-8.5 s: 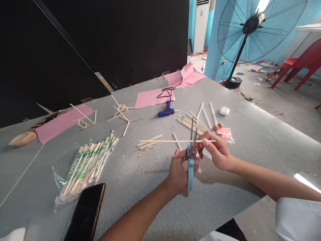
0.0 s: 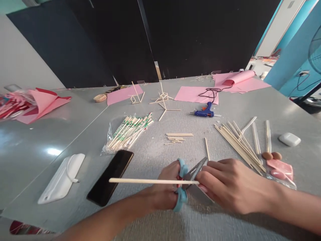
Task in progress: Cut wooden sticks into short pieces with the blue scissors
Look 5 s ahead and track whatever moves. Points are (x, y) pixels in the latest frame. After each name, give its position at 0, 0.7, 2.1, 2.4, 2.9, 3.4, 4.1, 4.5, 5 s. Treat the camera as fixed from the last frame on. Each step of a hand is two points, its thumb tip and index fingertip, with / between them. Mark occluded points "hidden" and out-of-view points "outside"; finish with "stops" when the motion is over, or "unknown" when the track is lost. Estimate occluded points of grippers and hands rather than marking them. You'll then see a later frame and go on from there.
blue-handled scissors: (188, 181) (186, 202) (190, 184) (190, 181) (189, 181) (189, 179) (188, 178) (188, 179) (187, 182)
long wooden stick: (160, 182) (151, 222) (170, 180) (172, 173) (172, 170) (174, 163) (172, 166) (170, 168) (167, 170)
left hand: (188, 186)/(179, 182) (185, 186)/(176, 190) (183, 189)/(177, 188) (184, 189)/(178, 188) (183, 188)/(178, 187) (182, 183)/(178, 187) (184, 185)/(182, 184) (184, 187)/(180, 186) (183, 191)/(179, 189)
right hand: (203, 183)/(206, 191) (200, 214)/(199, 220) (209, 185)/(204, 196) (212, 179)/(201, 185) (201, 190)/(210, 202) (208, 175)/(208, 189) (207, 176)/(204, 186) (206, 179)/(203, 189) (195, 189)/(200, 202)

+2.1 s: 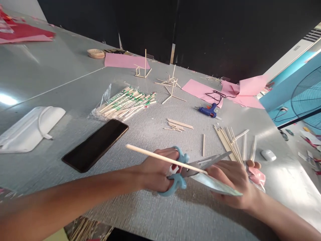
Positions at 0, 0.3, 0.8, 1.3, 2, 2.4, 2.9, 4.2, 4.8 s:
blue-handled scissors: (187, 170) (187, 167) (185, 168) (186, 165) (184, 164) (184, 166) (183, 167) (187, 180) (187, 173)
long wooden stick: (172, 161) (174, 155) (178, 152) (180, 146) (176, 149) (172, 151) (173, 151) (157, 198) (167, 171)
right hand: (214, 173)/(205, 182) (215, 169)/(204, 172) (208, 176)/(212, 188) (215, 165)/(212, 176) (210, 166)/(205, 174) (208, 168)/(204, 176) (202, 174)/(201, 187) (207, 197)/(206, 208) (216, 178)/(206, 191)

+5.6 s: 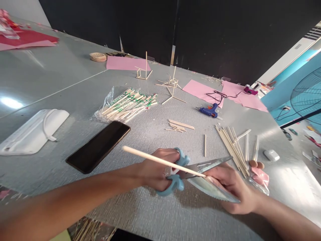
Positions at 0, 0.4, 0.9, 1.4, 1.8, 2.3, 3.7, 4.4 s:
blue-handled scissors: (186, 173) (186, 169) (186, 165) (186, 166) (187, 174) (188, 171) (178, 186) hidden
long wooden stick: (171, 164) (174, 159) (174, 153) (174, 153) (169, 172) (169, 165) (147, 197) (165, 155)
left hand: (182, 175)/(172, 172) (178, 174)/(173, 172) (183, 173)/(174, 169) (181, 175)/(175, 172) (181, 175)/(173, 173) (181, 174)/(174, 172) (174, 171)/(172, 174) unknown
right hand: (205, 185)/(213, 197) (203, 180)/(213, 191) (201, 175)/(199, 184) (202, 173)/(203, 184) (203, 182)/(218, 205) (213, 180)/(205, 188) (198, 204)/(194, 215) (210, 170)/(201, 171)

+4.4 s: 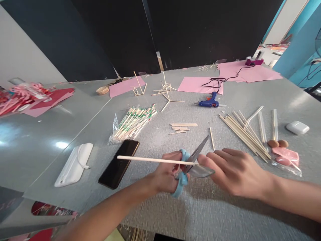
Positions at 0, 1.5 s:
long wooden stick: (163, 161) (168, 143)
right hand: (207, 165)/(202, 167) (211, 150)/(206, 157)

